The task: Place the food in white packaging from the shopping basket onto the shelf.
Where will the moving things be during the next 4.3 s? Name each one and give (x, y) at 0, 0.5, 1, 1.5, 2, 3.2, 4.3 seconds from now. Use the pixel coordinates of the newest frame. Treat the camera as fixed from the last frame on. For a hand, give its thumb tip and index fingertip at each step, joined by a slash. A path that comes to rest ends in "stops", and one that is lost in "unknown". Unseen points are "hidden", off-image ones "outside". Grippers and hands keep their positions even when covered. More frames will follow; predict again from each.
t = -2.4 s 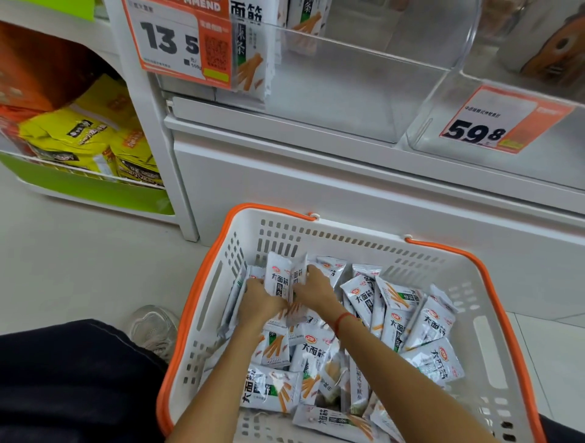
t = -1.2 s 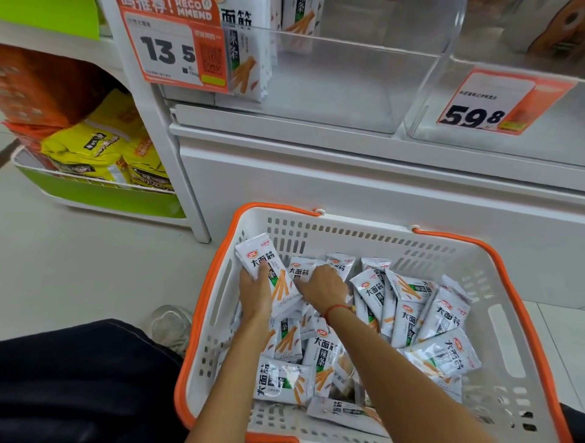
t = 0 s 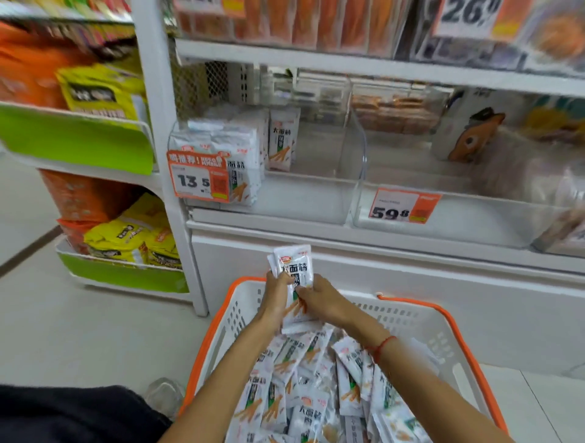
first bunch of white snack packets: (295, 285) (298, 152) (300, 134) (280, 147) (280, 153) (280, 150) (278, 147)
left hand: (297, 272)/(296, 274) (296, 143)/(305, 154) (300, 122)/(281, 140) (275, 125)/(283, 88) (271, 138)/(288, 102) (268, 140)/(277, 139) (299, 283)/(303, 279)
right hand: (297, 287)/(292, 293) (294, 144)/(284, 153) (297, 130)/(296, 140) (276, 147)/(293, 140) (280, 160)/(286, 163) (287, 170)/(283, 165) (325, 303)/(320, 302)

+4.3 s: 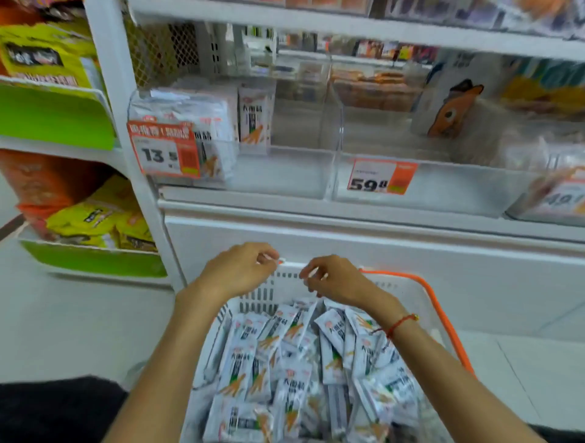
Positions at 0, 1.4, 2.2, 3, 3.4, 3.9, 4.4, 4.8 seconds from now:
second bunch of white snack packets: hidden (255, 326) (242, 321) (255, 318) (279, 319) (280, 325) (284, 326) (288, 324)
left hand: (276, 259)/(281, 256) (250, 327)/(253, 320) (235, 305)/(224, 309) (258, 314)/(257, 309) (279, 312)/(276, 310) (273, 317)/(282, 321) (278, 321)/(286, 318) (276, 311)/(295, 320)
right hand: (304, 279)/(299, 279) (298, 325)/(310, 324) (278, 312)/(272, 324) (284, 321)/(288, 314) (319, 312)/(313, 306) (358, 320)/(364, 314) (296, 319)/(302, 325) (286, 314)/(281, 309)

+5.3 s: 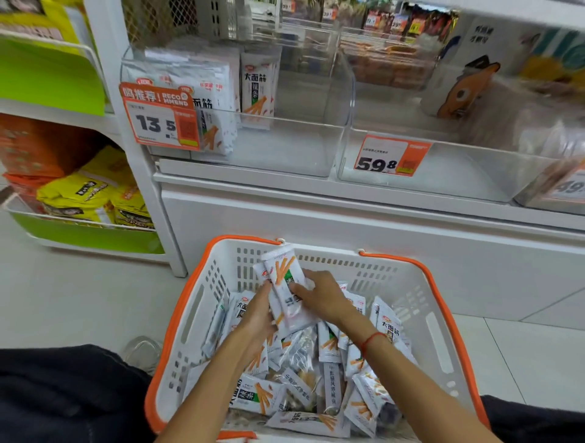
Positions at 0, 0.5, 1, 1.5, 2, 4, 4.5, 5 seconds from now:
second bunch of white snack packets: (286, 289) (301, 336) (287, 296) (278, 223) (278, 102) (253, 107) (254, 107) (253, 97)
left hand: (272, 278)/(290, 287) (296, 298)/(300, 328) (269, 277)/(292, 283) (272, 225)/(278, 211) (275, 112)/(267, 35) unknown
right hand: (290, 282)/(288, 276) (305, 320)/(290, 302) (275, 281)/(301, 254) (278, 231)/(274, 217) (296, 108)/(294, 61) (268, 88)/(257, 56) (259, 126)/(267, 122) (267, 113)/(270, 117)

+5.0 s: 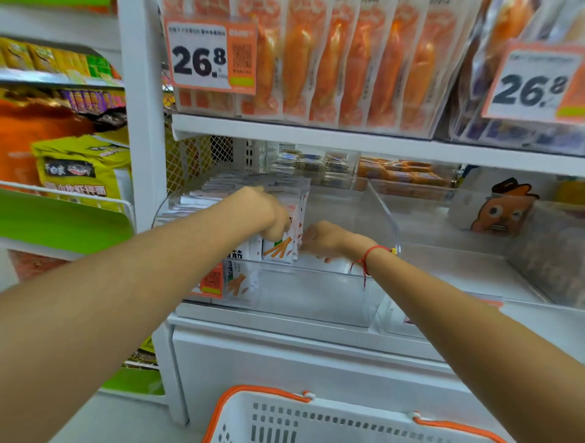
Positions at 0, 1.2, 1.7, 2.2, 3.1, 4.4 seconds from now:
left hand: (269, 223)/(280, 222) outside outside outside outside outside
right hand: (297, 246)/(299, 248) outside outside outside outside outside

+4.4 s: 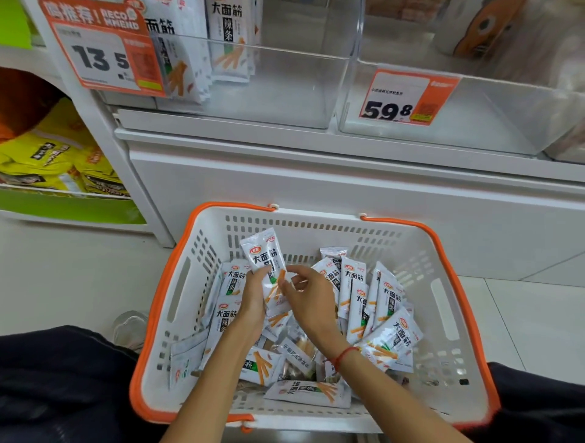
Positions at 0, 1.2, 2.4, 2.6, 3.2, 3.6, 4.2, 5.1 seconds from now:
third bunch of white snack packets: (268, 267) (264, 280) (274, 161) (256, 92) (255, 1) (238, 44) (236, 61) (236, 59)
left hand: (267, 267)/(278, 264) (257, 277)/(268, 276) (276, 179)/(275, 149) (260, 101)/(243, 12) outside outside outside (220, 19)/(226, 18)
right hand: (281, 275)/(282, 266) (300, 257)/(290, 250) (277, 171)/(279, 124) (263, 89)/(261, 19) (245, 5)/outside (241, 61)/(247, 48) (223, 61)/(232, 69) (253, 71)/(224, 71)

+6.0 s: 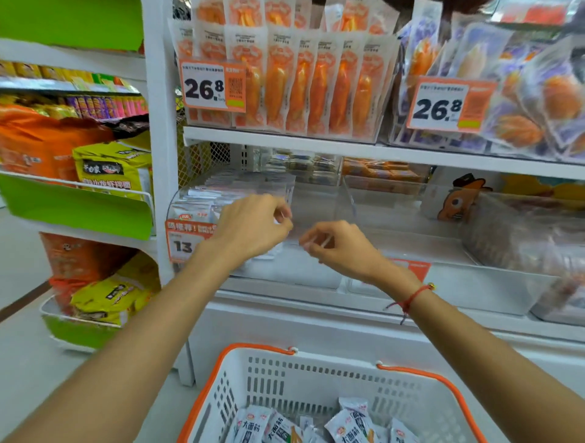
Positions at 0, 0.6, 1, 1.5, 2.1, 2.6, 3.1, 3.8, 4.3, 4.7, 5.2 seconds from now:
fourth bunch of white snack packets: hidden outside outside outside outside outside (312, 441) outside outside outside (269, 425)
white snack packet: hidden hidden hidden hidden hidden hidden hidden outside (346, 420) (307, 436) (266, 418)
left hand: (288, 216)/(293, 213) (288, 419)/(296, 413) outside outside (288, 439)/outside (288, 422)/(305, 441) (308, 440)/(304, 427) (291, 442)/(296, 432) outside (299, 425)/(313, 429) (265, 419)/(274, 414)
right hand: (306, 245)/(300, 246) (341, 429)/(333, 431) outside outside outside outside outside/(321, 436) outside (355, 420)/(350, 406) (317, 433)/(322, 420) outside

